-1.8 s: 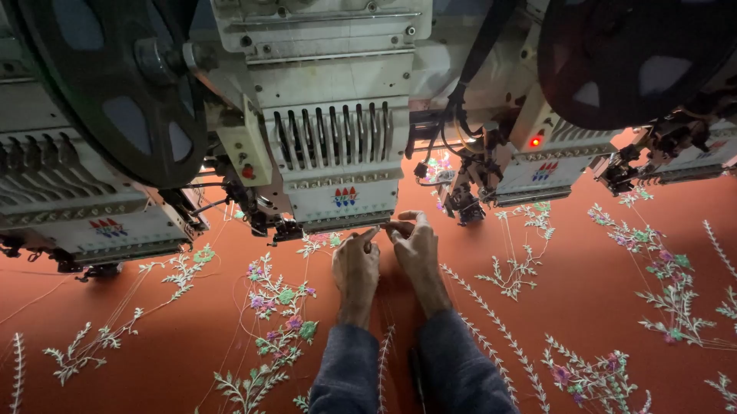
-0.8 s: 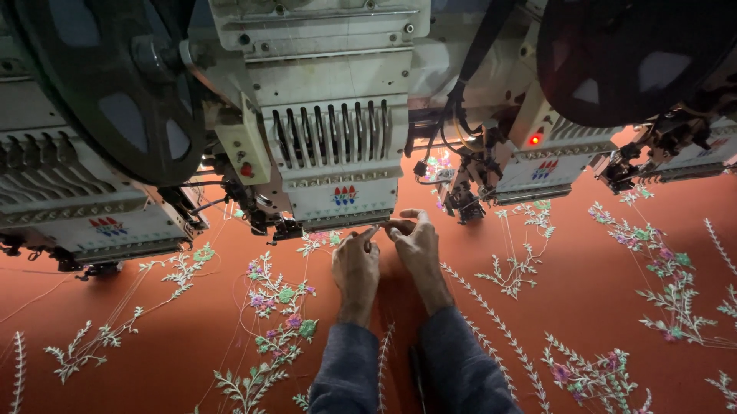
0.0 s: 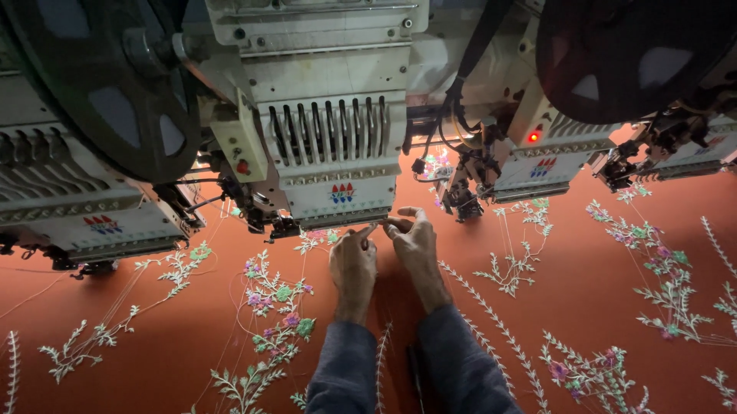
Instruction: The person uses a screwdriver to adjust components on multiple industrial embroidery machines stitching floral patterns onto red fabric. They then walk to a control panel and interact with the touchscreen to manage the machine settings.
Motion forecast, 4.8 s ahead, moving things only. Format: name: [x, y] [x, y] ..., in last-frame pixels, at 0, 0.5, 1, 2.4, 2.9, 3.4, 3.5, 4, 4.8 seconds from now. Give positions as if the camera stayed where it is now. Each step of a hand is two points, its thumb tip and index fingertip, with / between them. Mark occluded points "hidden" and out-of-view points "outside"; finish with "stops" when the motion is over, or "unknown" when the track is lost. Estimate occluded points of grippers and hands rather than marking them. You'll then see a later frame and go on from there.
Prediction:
dark-handled screwdriver: [415, 377] [415, 377] [415, 377] [415, 377] [415, 377] [415, 377] [415, 377] [419, 386] [423, 256]
right hand: [384, 226]/[396, 213] [386, 227]/[398, 215] [384, 226]/[398, 212] [388, 225]/[398, 214] [391, 228]/[400, 213] [396, 231]/[396, 218] [404, 247]/[391, 231] [426, 379]/[405, 373] [423, 269]/[428, 260]

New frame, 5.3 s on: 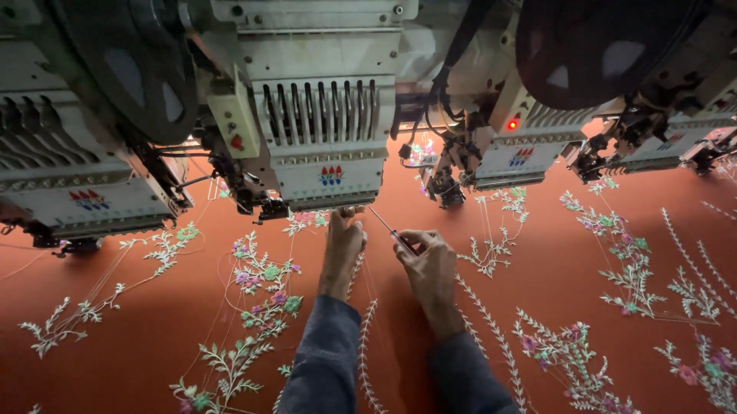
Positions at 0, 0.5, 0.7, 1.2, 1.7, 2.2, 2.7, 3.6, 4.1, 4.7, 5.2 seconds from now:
dark-handled screwdriver: [395, 235] [394, 232] [394, 232] [394, 229] [394, 230] [392, 229] [392, 230] [392, 227] [387, 225] stops
right hand: [396, 247]/[401, 237] [397, 247]/[402, 232] [396, 247]/[401, 233] [399, 235]/[399, 227] [392, 236]/[400, 235] [394, 230]/[394, 233] [387, 238]/[395, 235] [391, 233]/[390, 223] [388, 234]/[381, 216] [385, 236]/[378, 223] [387, 242]/[379, 219]

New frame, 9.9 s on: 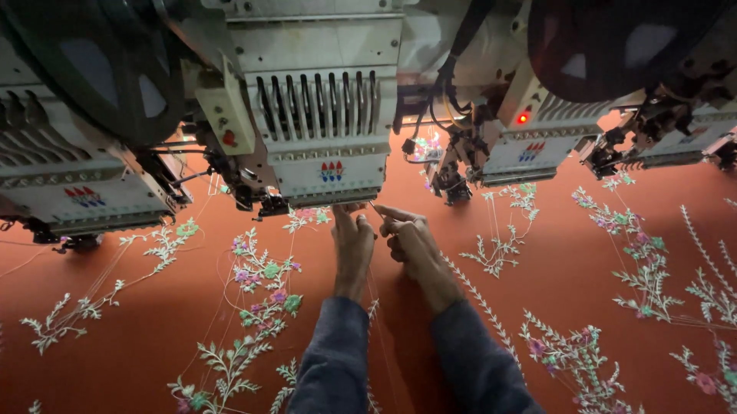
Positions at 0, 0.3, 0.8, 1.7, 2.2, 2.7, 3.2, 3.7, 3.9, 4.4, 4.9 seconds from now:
dark-handled screwdriver: [386, 220] [386, 221] [385, 219] [358, 260] [370, 303] [373, 326] [376, 351] [377, 373] [378, 383] [390, 405] outside
small white needle packet: hidden hidden hidden outside outside outside outside [407, 412] outside hidden hidden
left hand: [359, 219]/[349, 198] [359, 217]/[350, 199] [358, 218]/[346, 195] [345, 255]/[344, 242] [358, 303]/[353, 288] [375, 341]/[370, 322] [375, 376]/[373, 342] [387, 406]/[376, 365] outside/[376, 376] outside/[385, 412] outside
right hand: [391, 224]/[378, 207] [394, 229]/[376, 209] [389, 220]/[380, 209] [360, 289]/[359, 261] [349, 405]/[353, 358] outside/[505, 391] [422, 413]/[421, 393] [392, 413]/[404, 377] [399, 411]/[403, 387] [420, 413]/[416, 392] outside/[385, 403]

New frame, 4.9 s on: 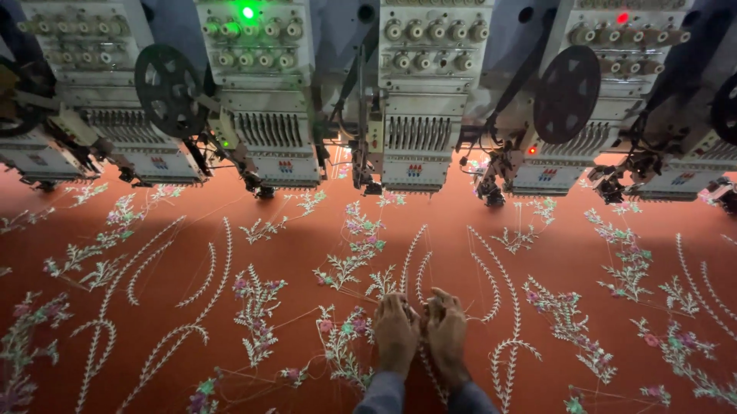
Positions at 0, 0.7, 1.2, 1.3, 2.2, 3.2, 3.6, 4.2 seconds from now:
dark-handled screwdriver: [408, 309] [361, 312] [334, 313] [331, 310] [307, 323] [316, 317] stops
small white needle packet: hidden hidden [337, 315] [331, 316] [287, 300] [275, 271] [283, 256] [295, 211]
left hand: [418, 314]/[404, 298] [366, 318]/[353, 308] [335, 323]/[327, 315] [332, 321]/[323, 310] [295, 297]/[299, 293] [290, 274]/[289, 274] [288, 260]/[291, 252] [300, 214]/[301, 214]
right hand: [433, 302]/[432, 292] [413, 300]/[418, 295] [335, 314]/[344, 309] [330, 316]/[338, 311] [292, 296]/[293, 292] [281, 269]/[292, 258] [311, 236]/[312, 223] [317, 212]/[315, 192]

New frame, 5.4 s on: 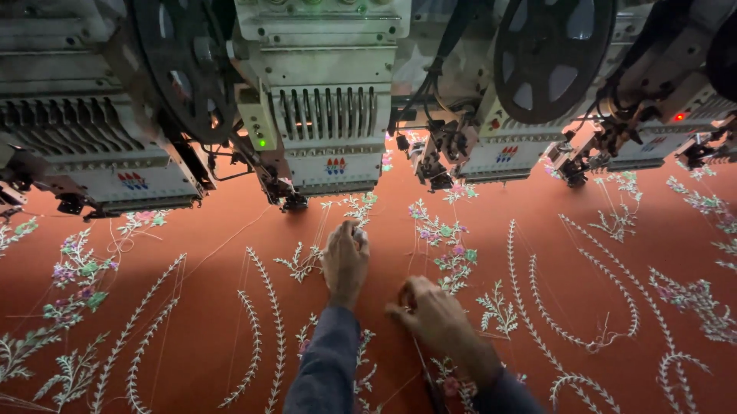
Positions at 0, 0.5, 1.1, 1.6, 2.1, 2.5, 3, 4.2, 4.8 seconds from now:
dark-handled screwdriver: [428, 382] [411, 291] [386, 212] [384, 205] [383, 209] [383, 207] [381, 209] [385, 214] [386, 213]
right hand: [385, 312]/[400, 305] [407, 298]/[410, 299] [379, 214]/[377, 204] [387, 211]/[382, 201] [387, 211]/[381, 202] [381, 210]/[380, 203] [374, 208]/[374, 202] [384, 214]/[380, 210] [383, 219]/[382, 206]

